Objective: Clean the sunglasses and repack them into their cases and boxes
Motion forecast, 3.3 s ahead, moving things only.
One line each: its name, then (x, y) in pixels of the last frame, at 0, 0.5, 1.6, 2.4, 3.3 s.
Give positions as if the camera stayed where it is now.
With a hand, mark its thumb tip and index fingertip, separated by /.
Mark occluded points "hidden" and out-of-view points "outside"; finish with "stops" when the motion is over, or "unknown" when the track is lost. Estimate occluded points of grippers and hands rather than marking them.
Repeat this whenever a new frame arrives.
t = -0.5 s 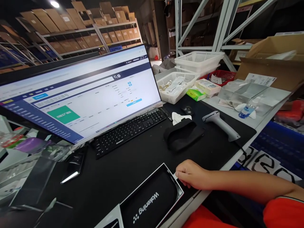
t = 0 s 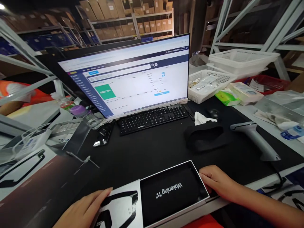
white inner box tray: (173, 192) (179, 196) stops
black Wakening glasses case: (171, 191) (172, 190) (165, 152) hidden hidden
right hand: (196, 175)/(208, 189) (210, 173)/(212, 179) (197, 155)/(189, 148) unknown

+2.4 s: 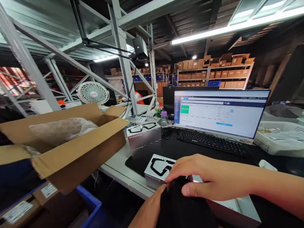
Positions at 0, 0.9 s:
black Wakening glasses case: (182, 206) (112, 185)
left hand: (159, 184)/(160, 172) (97, 185)/(107, 172)
right hand: (183, 195)/(165, 184) (135, 202)/(138, 193)

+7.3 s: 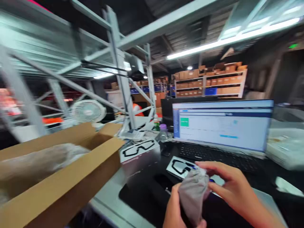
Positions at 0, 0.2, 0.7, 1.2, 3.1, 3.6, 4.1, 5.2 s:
black Wakening glasses case: (162, 190) (162, 190) (162, 190) (162, 190) (162, 190) (162, 190) (169, 192) (183, 206)
gray drawstring pouch with blue cord: (194, 195) (212, 206) (208, 220) (209, 216) outside outside outside (174, 160)
left hand: (206, 220)/(189, 186) (213, 223)/(193, 185) outside/(210, 212) (202, 212)/(200, 210) (203, 221)/(213, 226) (212, 195)/(219, 212) (157, 205)/(172, 187) outside/(186, 221)
right hand: (206, 180)/(199, 169) (218, 195)/(212, 192) (219, 217)/(207, 214) outside outside/(210, 199) unknown

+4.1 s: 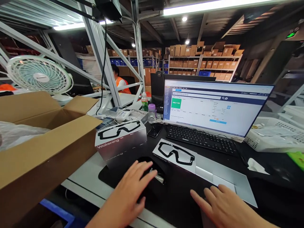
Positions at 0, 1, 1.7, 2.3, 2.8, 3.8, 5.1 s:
black Wakening glasses case: (153, 176) (166, 188) (163, 199) (170, 211) (167, 207) (167, 195) (176, 201)
gray drawstring pouch with blue cord: (208, 220) (161, 145) (158, 157) (164, 189) (168, 190) hidden hidden
left hand: (138, 191)/(156, 173) (159, 216)/(168, 205) (160, 213)/(163, 199) (158, 219)/(158, 210) (165, 212)/(158, 187) (166, 214)/(161, 171) (181, 200)/(175, 215)
right hand: (208, 214)/(193, 194) (163, 157)/(168, 137) (160, 174)/(165, 146) (183, 209)/(166, 180) outside/(173, 196) (167, 225)/(168, 177) (169, 220)/(163, 199)

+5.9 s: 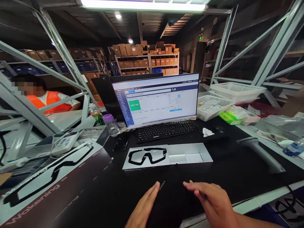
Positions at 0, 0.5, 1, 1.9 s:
white box sleeve with sunglasses print: (146, 158) (146, 158) (146, 158) (137, 173)
white inner box tray: (190, 155) (190, 155) (190, 155) (187, 170)
black Wakening glasses case: (177, 204) (210, 193) (224, 173) (249, 166)
right hand: (195, 193)/(186, 190) (202, 167)/(197, 180) (237, 183)/(230, 149) (273, 156)/(271, 147)

